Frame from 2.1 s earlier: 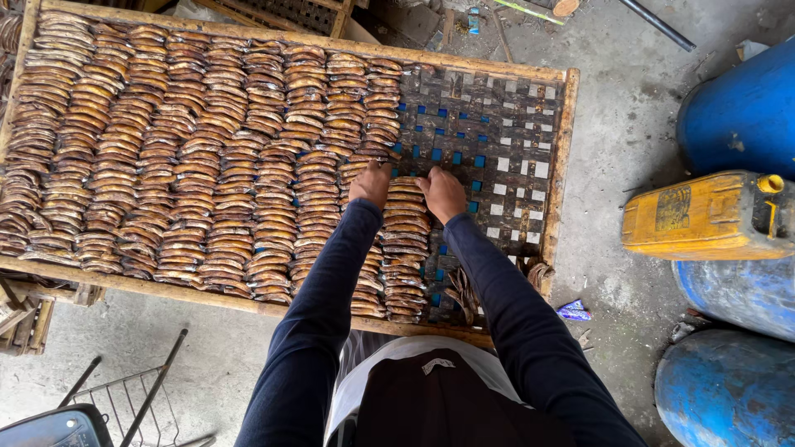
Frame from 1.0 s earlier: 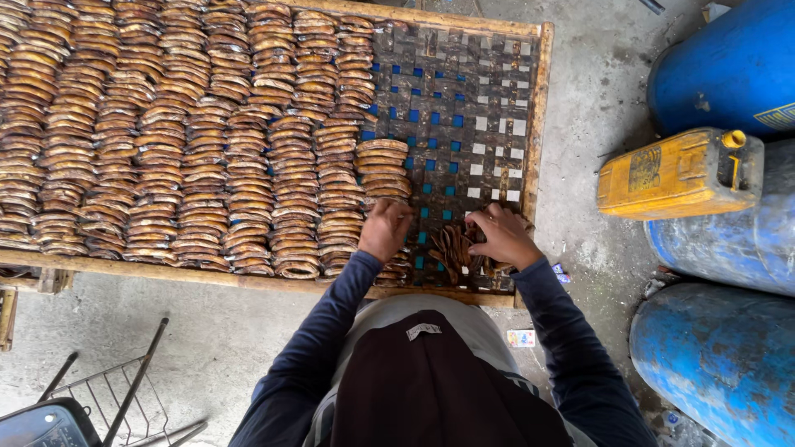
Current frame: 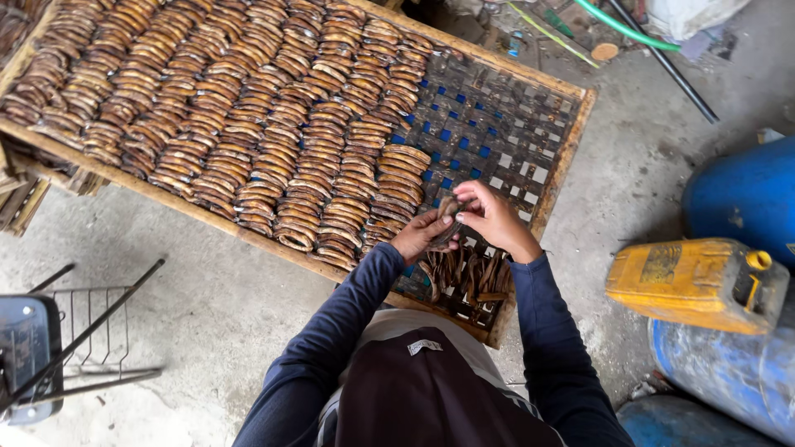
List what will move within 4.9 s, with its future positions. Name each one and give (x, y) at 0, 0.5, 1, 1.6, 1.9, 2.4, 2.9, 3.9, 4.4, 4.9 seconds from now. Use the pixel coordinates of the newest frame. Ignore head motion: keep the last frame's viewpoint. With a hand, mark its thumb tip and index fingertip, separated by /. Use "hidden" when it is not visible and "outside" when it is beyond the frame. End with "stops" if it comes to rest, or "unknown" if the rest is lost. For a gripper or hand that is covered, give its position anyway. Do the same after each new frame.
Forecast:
bunch of dried banana slices: (446, 220) (394, 184) (345, 192) (357, 188) (340, 189) (337, 202) (358, 181) (346, 205) (350, 211) (350, 213)
curved dried banana slice: hidden hidden hidden (379, 180) (388, 171) (411, 141) (413, 137) hidden hidden hidden
left hand: (447, 218)/(457, 220) (411, 198)/(406, 188) (358, 195)/(361, 197) (378, 193)/(377, 190) (357, 188)/(356, 191) (352, 204)/(351, 204) (381, 191)/(379, 186) (366, 212)/(366, 210) (369, 220)/(369, 217) (369, 222)/(369, 219)
right hand: (460, 215)/(459, 196) (431, 190)/(433, 187) (419, 145)/(417, 142) (388, 191)/(382, 179) (403, 165)/(404, 159) (427, 141)/(428, 136) (393, 185)/(388, 177) (431, 137)/(435, 132) (430, 137)/(425, 132) (427, 141)/(432, 136)

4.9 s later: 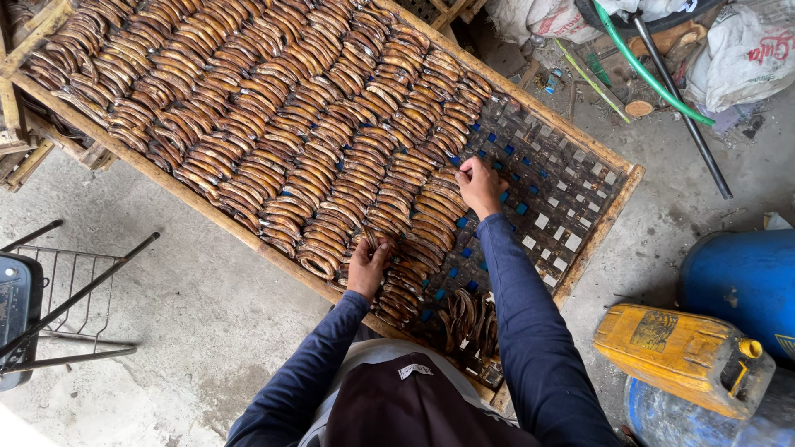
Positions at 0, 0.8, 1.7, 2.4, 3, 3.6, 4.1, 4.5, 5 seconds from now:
bunch of dried banana slices: (370, 237) (369, 238) (403, 225) hidden hidden hidden hidden hidden hidden
bunch of dried banana slices: hidden hidden hidden hidden (454, 321) (454, 321) (449, 313) (446, 307) (446, 289)
curved dried banana slice: hidden hidden hidden (442, 214) (462, 171) stops
left hand: (385, 246)/(385, 242) (384, 246)/(385, 242) (372, 220)/(420, 222) (444, 229)/(442, 219) (448, 164)/(450, 159) (438, 168)/(436, 165) (422, 277)/(424, 271) (425, 295)/(428, 288) (445, 251)/(464, 280)
right hand: (458, 175)/(464, 171) (460, 174)/(465, 171) (406, 242)/(416, 219) (449, 218)/(453, 213) (470, 184)/(473, 182) (495, 209)/(498, 206) (436, 312)/(457, 292) (441, 305)/(450, 292) (454, 285)/(461, 282)

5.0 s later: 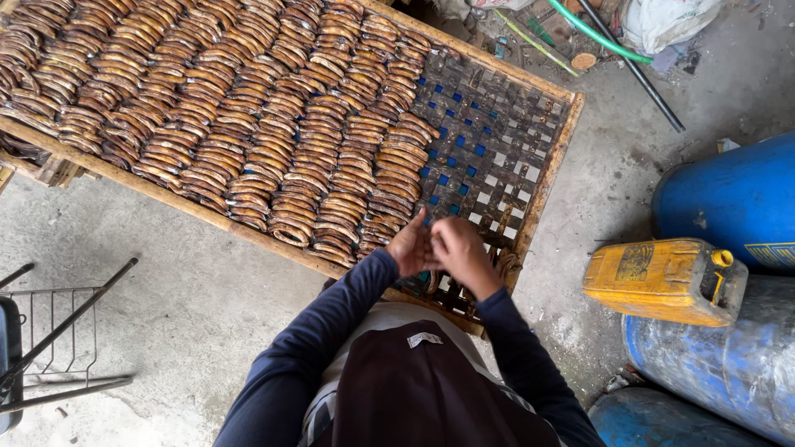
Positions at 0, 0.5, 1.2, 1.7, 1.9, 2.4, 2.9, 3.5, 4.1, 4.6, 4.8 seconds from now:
bunch of dried banana slices: (426, 246) (411, 222) (387, 226) (373, 244) (373, 241) (372, 213) (367, 202) (370, 169) (415, 111) (402, 112) (393, 125)
curved dried banana slice: hidden hidden (414, 202) (414, 107) (420, 114) (424, 114) (424, 114) (424, 114) hidden hidden hidden
curved dried banana slice: hidden hidden hidden hidden hidden hidden hidden (395, 160) (429, 126) (425, 134) (423, 130)
left hand: (419, 212)/(444, 238) (406, 205)/(423, 207) (390, 210)/(394, 212) (376, 224)/(376, 225) (374, 222)/(374, 223) (360, 198)/(374, 190) (358, 186)/(369, 178) (381, 166)/(384, 164) (422, 118)/(412, 110) (413, 118)/(403, 110) (400, 96)/(416, 108)
right hand: (432, 239)/(437, 233) (440, 227)/(442, 221) (438, 198)/(438, 194) (426, 105)/(430, 100) (437, 115)/(436, 110) (438, 125)/(440, 118) (390, 182)/(393, 166) (409, 156)/(409, 143) (439, 124)/(440, 121) (445, 134)/(443, 131) (443, 123)/(446, 116)

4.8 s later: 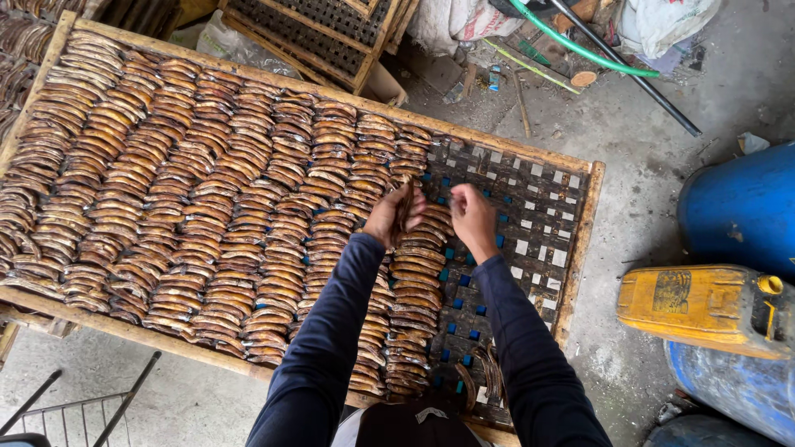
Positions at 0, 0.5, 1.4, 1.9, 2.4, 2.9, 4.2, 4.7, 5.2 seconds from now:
bunch of dried banana slices: (402, 211) (410, 209) (404, 193) (396, 199) (397, 211) (397, 216) (417, 208) (413, 205) (393, 187)
curved dried banana slice: hidden hidden (440, 198) (440, 193) (440, 187) (440, 181) (427, 193) hidden hidden
left hand: (406, 180)/(423, 187) (410, 189)/(424, 195) (405, 185)/(399, 185) (399, 186)/(400, 189) (398, 194)/(400, 196) (399, 200)/(398, 204) (421, 183)/(432, 190) (424, 190)/(426, 186) (409, 180)/(410, 176)
right hand: (453, 199)/(456, 192) (424, 203)/(431, 184) (457, 199)/(450, 196) (426, 192)/(429, 182) (429, 191)/(432, 178) (448, 172)/(445, 160) (442, 187)/(439, 176) (434, 191)/(436, 182) (442, 189)/(436, 184)

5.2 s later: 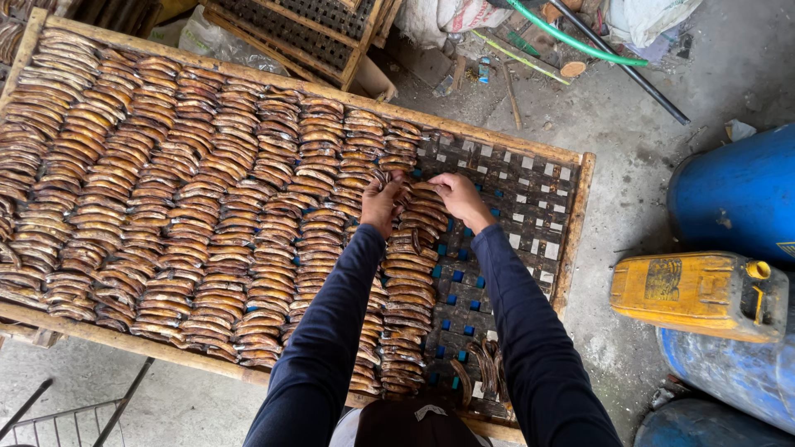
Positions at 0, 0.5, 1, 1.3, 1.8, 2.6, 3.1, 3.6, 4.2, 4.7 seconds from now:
bunch of dried banana slices: (384, 184) (390, 184) (404, 185) (407, 192) (397, 181) (411, 172) (400, 167) (407, 166) (406, 174) hidden
left hand: (400, 176)/(401, 172) (407, 180)/(408, 174) (393, 169)/(412, 163) (395, 169)/(420, 164) (415, 177)/(413, 175) (422, 180)/(415, 166) (416, 181)/(408, 173) (419, 176)/(412, 166) (387, 144)/(427, 154) (425, 166)/(426, 161)
right hand: (433, 185)/(427, 180) (439, 186)/(442, 182) (431, 184)/(438, 173) (420, 188)/(420, 180) (432, 183)/(431, 180) (451, 187)/(447, 185) (447, 188)/(448, 182) (448, 188)/(447, 182) (436, 172)/(443, 164) (448, 167)/(452, 162)

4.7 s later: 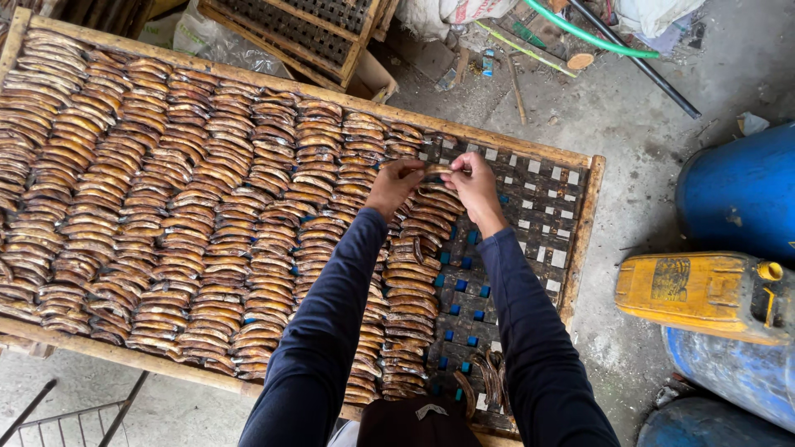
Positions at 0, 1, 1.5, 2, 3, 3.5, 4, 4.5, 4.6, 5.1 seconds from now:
curved dried banana slice: (436, 170) (415, 183) (442, 180) stops
small dried banana scrap: hidden hidden (474, 235) (486, 309) hidden hidden hidden hidden hidden hidden
short dried banana slice: hidden hidden (468, 393) (468, 393) (468, 393) (468, 393) (468, 393) (468, 393) (467, 376) (463, 303)
left hand: (426, 169)/(428, 163) (392, 155)/(418, 156) (420, 246)/(415, 231) (424, 252)/(422, 240) (406, 379)/(403, 372) (421, 389)/(421, 376) (422, 399)/(420, 388) (426, 393)/(426, 384) (426, 392)/(427, 384) (386, 387)/(387, 381)
right hand: (451, 169)/(454, 164) (419, 198)/(417, 183) (476, 245)/(478, 235) (495, 318)/(492, 306) (443, 381)/(441, 377) (457, 388)/(455, 379) (458, 410)/(455, 402) (456, 364)/(467, 347) (456, 368)/(459, 361) (474, 279)/(466, 270)

